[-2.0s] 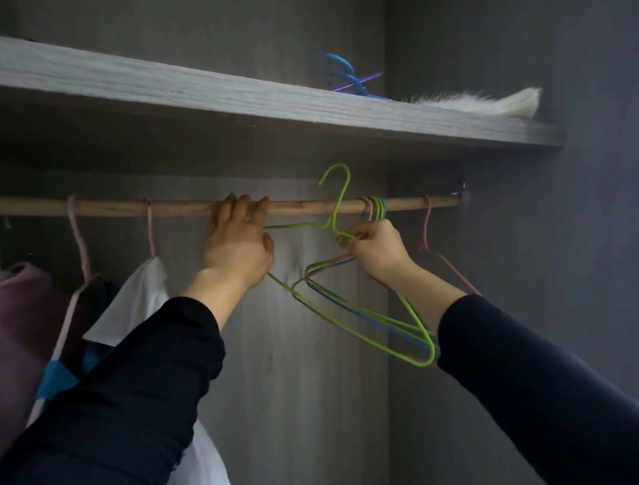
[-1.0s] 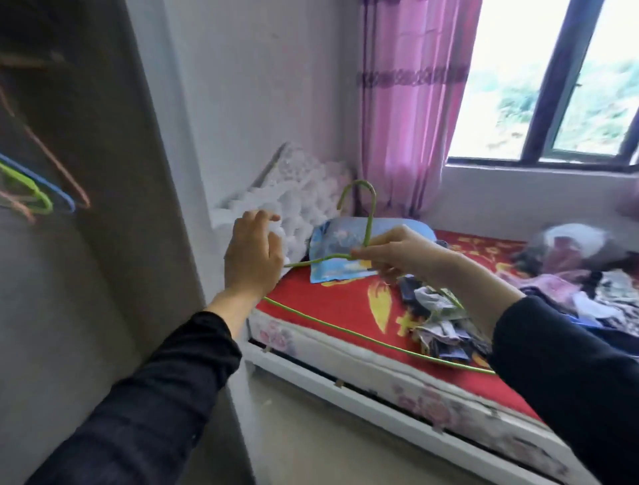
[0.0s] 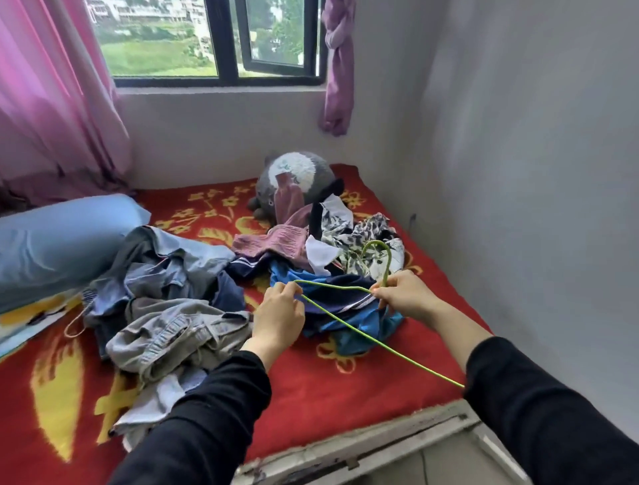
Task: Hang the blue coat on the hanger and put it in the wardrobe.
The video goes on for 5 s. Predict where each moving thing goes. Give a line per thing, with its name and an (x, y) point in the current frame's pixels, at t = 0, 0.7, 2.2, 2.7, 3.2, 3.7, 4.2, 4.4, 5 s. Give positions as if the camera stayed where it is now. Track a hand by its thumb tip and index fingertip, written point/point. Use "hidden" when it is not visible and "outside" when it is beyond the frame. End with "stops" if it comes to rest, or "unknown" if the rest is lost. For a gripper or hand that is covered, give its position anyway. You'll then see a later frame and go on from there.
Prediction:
green wire hanger: (377, 315) (377, 256) (353, 118) (368, 151) (365, 233) (351, 221) (364, 139) (374, 9) (334, 117)
blue jacket with striped trim: (319, 295) (329, 283) (338, 192) (337, 208) (321, 221) (305, 198) (314, 175) (319, 136) (338, 210)
left hand: (294, 300)/(297, 290) (345, 286)/(338, 283) (328, 167)/(317, 179) (326, 182)/(333, 183) (312, 144)/(317, 158) (279, 86)/(297, 98) (234, 76)/(256, 88) (223, 62)/(236, 71) (326, 200)/(304, 199)
right hand: (376, 293)/(373, 299) (386, 260)/(387, 262) (331, 100)/(345, 97) (357, 134)/(352, 137) (344, 230)/(343, 223) (333, 207)/(333, 211) (351, 116)/(344, 119) (358, 14)/(356, 23) (322, 112)/(340, 121)

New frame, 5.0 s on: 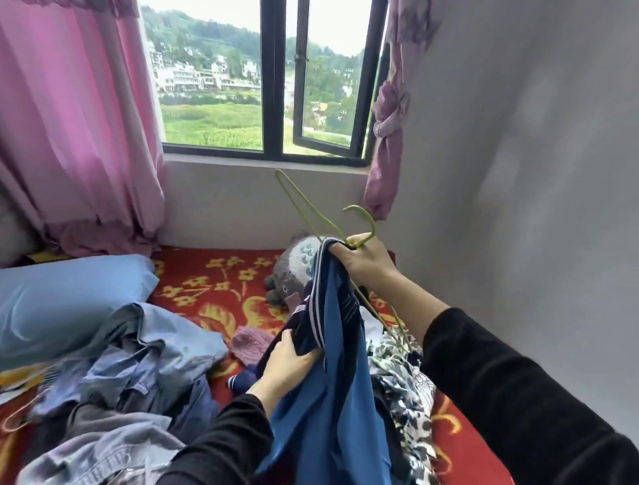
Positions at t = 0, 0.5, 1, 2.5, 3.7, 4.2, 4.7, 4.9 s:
green wire hanger: (341, 255) (402, 269) (389, 339) (321, 391) (302, 316) (259, 241) (156, 173) outside
blue jacket with striped trim: (329, 385) (334, 379) (311, 422) (318, 465) (311, 430) (273, 363) (196, 388) outside
left hand: (322, 349)/(297, 335) (266, 327)/(267, 329) (264, 278)/(263, 292) (268, 344)/(284, 348) (260, 317)/(268, 317) (182, 234)/(205, 216) outside outside
right hand: (328, 244)/(349, 265) (375, 245)/(396, 263) (403, 306)/(395, 322) (334, 420)/(326, 415) (334, 378)/(331, 377) (349, 239)/(359, 241) (316, 143)/(310, 150) (231, 169)/(276, 202)

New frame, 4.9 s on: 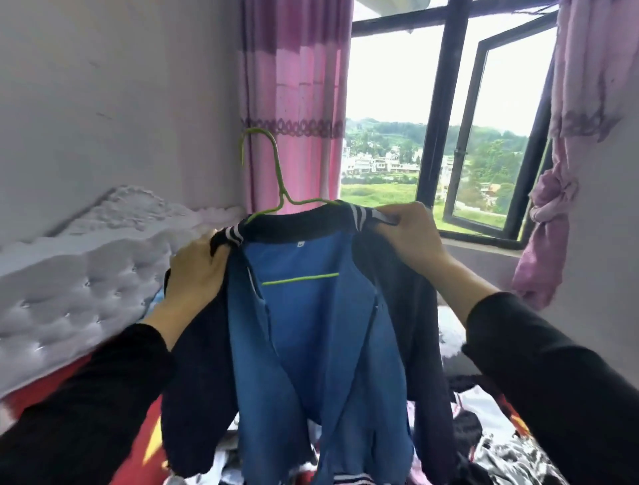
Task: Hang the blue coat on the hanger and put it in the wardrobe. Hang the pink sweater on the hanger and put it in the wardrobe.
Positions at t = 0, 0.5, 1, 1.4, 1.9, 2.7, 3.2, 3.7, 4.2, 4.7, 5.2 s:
green wire hanger: (292, 235) outside hidden hidden hidden hidden hidden hidden hidden hidden hidden
blue jacket with striped trim: (305, 350) (61, 477) hidden hidden hidden hidden hidden hidden hidden hidden hidden
left hand: (221, 240)/(220, 247) outside unknown
right hand: (370, 224)/(385, 238) (158, 254)/(165, 264) outside unknown

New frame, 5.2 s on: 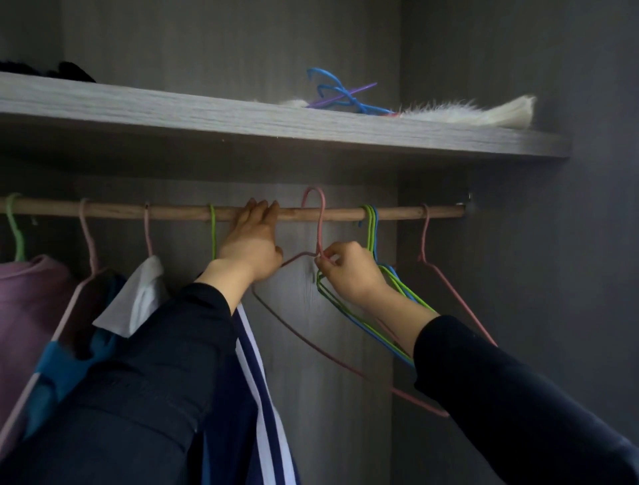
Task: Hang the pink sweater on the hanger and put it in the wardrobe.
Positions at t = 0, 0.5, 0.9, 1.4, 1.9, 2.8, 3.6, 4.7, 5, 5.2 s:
pink wire hanger: (324, 305) (434, 472) outside hidden hidden hidden hidden hidden hidden hidden
left hand: (277, 242)/(272, 194) (364, 321)/(348, 278) outside unknown
right hand: (317, 256)/(319, 262) (436, 419)/(434, 425) unknown

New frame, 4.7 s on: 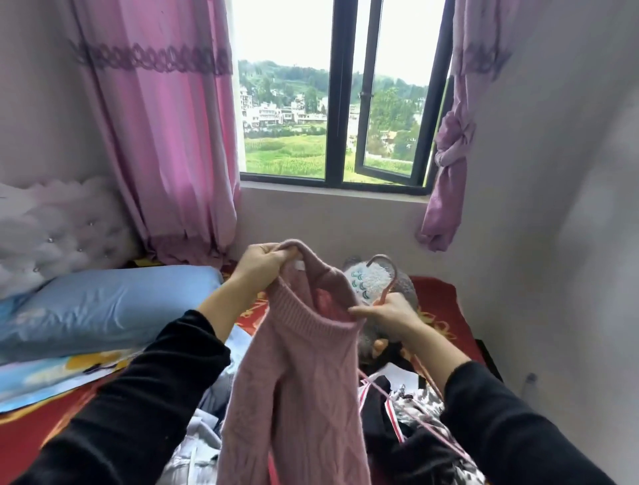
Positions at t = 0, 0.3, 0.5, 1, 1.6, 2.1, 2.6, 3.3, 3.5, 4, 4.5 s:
pink wire hanger: (394, 355) (392, 361) (404, 359) (440, 353) (443, 288) (379, 327) (364, 294) (365, 320) (362, 341) (376, 352) (357, 360)
pink cable-knit sweater: (300, 380) (297, 394) (303, 391) (339, 374) (340, 431) (340, 416) (336, 399) (338, 405) (338, 412) (342, 406) (342, 416)
left hand: (297, 252)/(300, 258) (335, 307)/(333, 304) (278, 312)/(288, 310) (305, 269)/(315, 264) (348, 320)/(322, 336) (320, 307)/(324, 310) (304, 282)/(311, 276) (300, 287)/(307, 279) (293, 266)/(312, 283) (297, 288)/(296, 287) (280, 317)/(297, 307)
right hand: (350, 312)/(369, 318) (350, 313)/(365, 330) (384, 292)/(392, 316) (430, 304)/(433, 313) (493, 264)/(476, 271) (419, 332)/(410, 357) (399, 277)/(395, 294) (402, 316)/(400, 338) (405, 346)/(402, 366) (420, 330)/(419, 357) (375, 337)/(393, 361)

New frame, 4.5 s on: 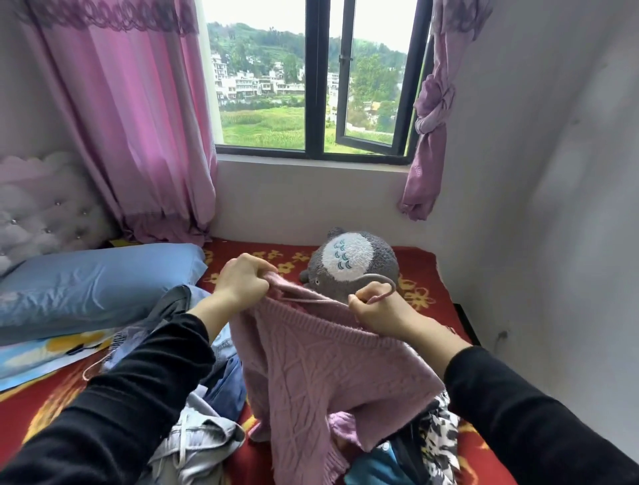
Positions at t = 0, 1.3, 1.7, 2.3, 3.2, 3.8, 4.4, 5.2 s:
pink wire hanger: (334, 320) (280, 229) (91, 284) hidden hidden hidden hidden hidden
pink cable-knit sweater: (324, 375) (284, 338) (183, 434) hidden hidden hidden hidden hidden
left hand: (258, 284)/(275, 273) (151, 256)/(158, 233) (133, 416)/(135, 398) unknown
right hand: (352, 298)/(369, 319) (267, 183)/(273, 194) (6, 196)/(13, 221) unknown

